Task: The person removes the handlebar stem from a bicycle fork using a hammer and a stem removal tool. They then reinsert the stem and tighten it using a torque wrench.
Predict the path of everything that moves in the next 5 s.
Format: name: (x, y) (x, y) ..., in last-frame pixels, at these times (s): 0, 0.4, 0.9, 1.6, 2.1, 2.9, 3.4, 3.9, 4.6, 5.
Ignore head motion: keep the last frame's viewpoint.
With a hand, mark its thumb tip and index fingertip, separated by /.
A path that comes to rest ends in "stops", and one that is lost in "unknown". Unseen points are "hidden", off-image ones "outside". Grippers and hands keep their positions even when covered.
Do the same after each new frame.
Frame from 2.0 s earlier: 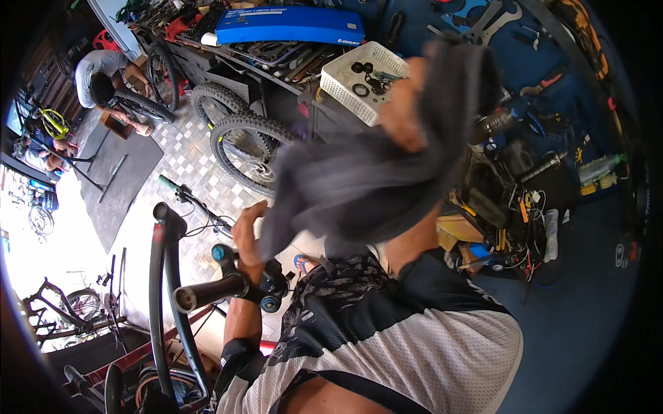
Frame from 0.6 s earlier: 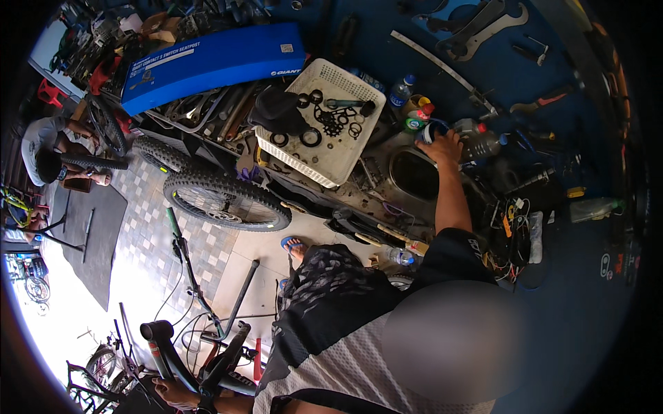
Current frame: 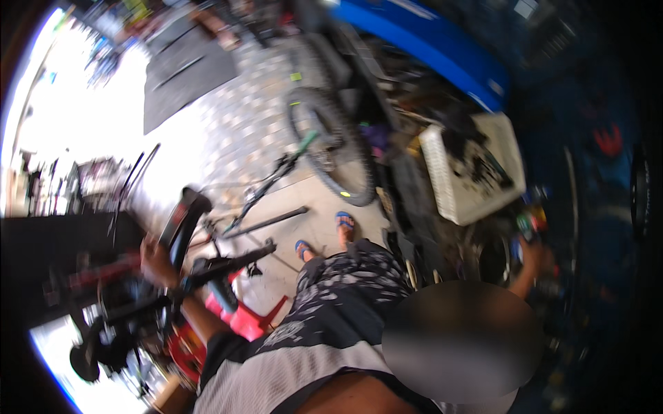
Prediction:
black suspension fork: (186, 287) (194, 288) (195, 284) (200, 283) (200, 281) (202, 282) (204, 282) (201, 283) (197, 281) (191, 279)
left hand: (155, 240)/(150, 237) (158, 231)/(162, 241) (161, 227)/(167, 238) (162, 227)/(166, 237) (162, 226)/(166, 236) (163, 225)/(166, 236) (163, 224)/(167, 235) (164, 226)/(167, 237) (151, 233)/(152, 240) (144, 233)/(150, 241)
right hand: (521, 237)/(533, 250) (361, 189)/(355, 149) (208, 205)/(203, 183) (221, 172)/(198, 166) (217, 156)/(199, 178) (214, 188)/(211, 177) (223, 175)/(207, 185) (221, 178)/(208, 184) (454, 143)/(464, 123) (465, 163)/(473, 145)

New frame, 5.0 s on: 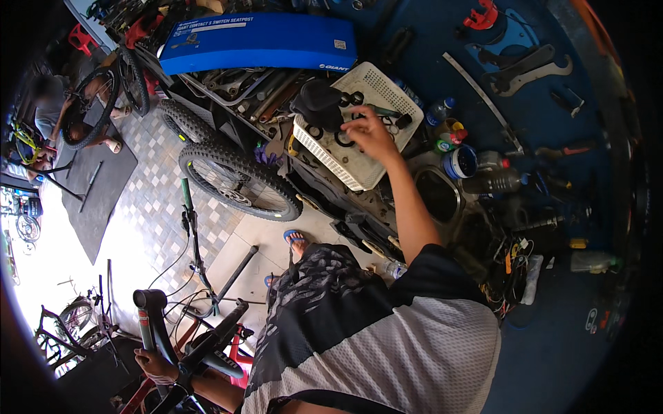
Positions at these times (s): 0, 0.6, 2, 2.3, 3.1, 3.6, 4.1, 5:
headset bearing ring: hidden (388, 119) hidden (163, 273) (142, 285) stops
left hand: (133, 347)/(143, 352) (132, 350)/(141, 353) (141, 344)/(151, 350) (141, 339)/(150, 345) stops
right hand: (348, 130)/(348, 109) (391, 117)/(395, 98) (335, 96)/(336, 92) (169, 279)/(166, 271) (151, 285)/(147, 283) (146, 280)/(141, 275) (148, 284)/(143, 279) (157, 281)/(150, 288)

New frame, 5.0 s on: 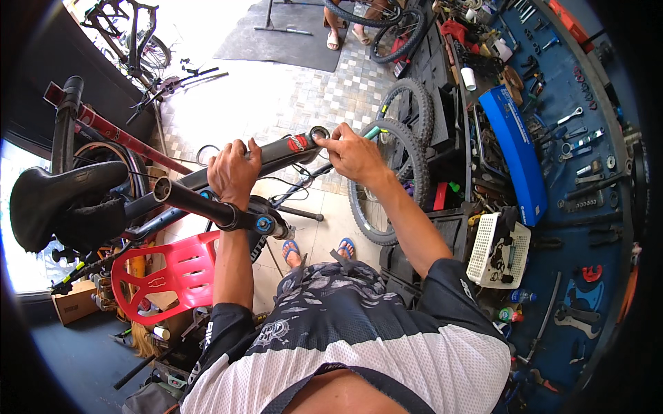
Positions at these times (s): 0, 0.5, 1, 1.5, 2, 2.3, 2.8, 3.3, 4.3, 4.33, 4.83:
right hand: (332, 150)/(317, 143) (342, 150)/(329, 135) (338, 151)/(323, 135) (332, 152)/(320, 135) (335, 152)/(324, 137) (337, 148)/(322, 137) (333, 158)/(321, 143) (325, 149)/(318, 129) (332, 163)/(327, 129) (334, 159)/(331, 125) (329, 137)/(332, 127)

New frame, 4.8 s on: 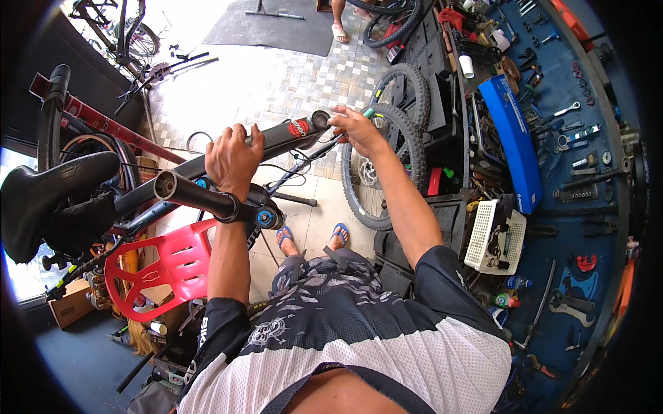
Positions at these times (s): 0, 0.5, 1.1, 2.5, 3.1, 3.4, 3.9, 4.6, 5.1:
black suspension fork: (241, 210) (242, 213) (242, 217) (239, 217) (235, 211) (231, 216) (217, 201) (221, 200) (227, 201)
left hand: (252, 128)/(241, 137) (253, 130)/(242, 140) (250, 131)/(240, 143) (248, 132)/(239, 143) (245, 131)/(236, 143) (241, 134)/(231, 144) (231, 121)/(215, 130) stops
right hand: (329, 121)/(330, 111) (321, 122)/(319, 114) (316, 126)/(308, 119) (320, 124)/(308, 120) (321, 129)/(305, 117) (313, 130)/(303, 118) (334, 173)/(332, 168) (409, 264)/(412, 260) (412, 247)/(416, 242)

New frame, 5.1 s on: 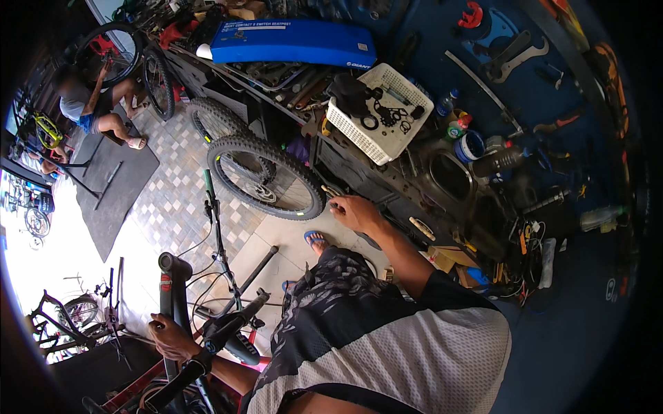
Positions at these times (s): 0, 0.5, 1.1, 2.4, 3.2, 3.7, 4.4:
blue T-handle hex wrench: hidden hidden hidden outside (183, 182) (176, 231) (143, 219)
right hand: (332, 211)/(332, 202) (331, 206)/(331, 195) (305, 87)/(304, 71) outside (195, 202)/(205, 200) (195, 231)/(196, 228) (171, 226)/(165, 216)

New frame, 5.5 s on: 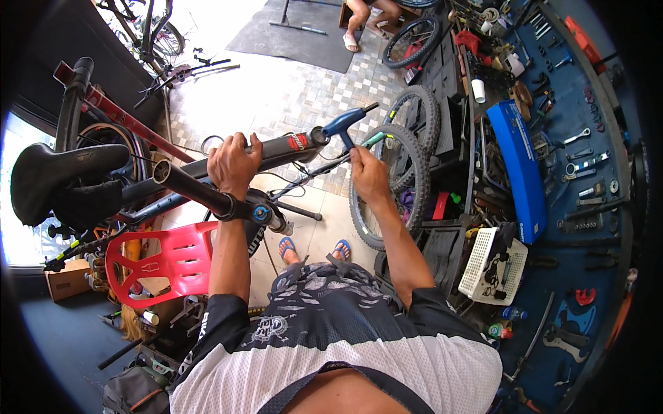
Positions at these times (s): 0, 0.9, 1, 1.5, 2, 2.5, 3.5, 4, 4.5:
black suspension fork: (238, 209) (239, 209) (237, 208) (238, 208) (238, 209) (228, 207) (243, 196) (284, 249) (282, 265)
blue T-handle hex wrench: (343, 125) (336, 129) (344, 124) (359, 114) (338, 124) (418, 157) (538, 180) stops
left hand: (252, 135)/(241, 145) (251, 136)/(241, 146) (250, 135)/(241, 145) (251, 135)/(241, 145) (251, 136)/(241, 146) (238, 134)/(228, 145) (240, 130)/(229, 139) (357, 217)/(346, 208) (375, 268)/(367, 256)
right hand: (351, 147)/(351, 146) (347, 153)/(348, 151) (354, 148)/(355, 145) (357, 147)/(357, 143) (349, 150)/(352, 143) (407, 183)/(411, 175) (513, 210)/(521, 206) (440, 329)/(443, 327) outside

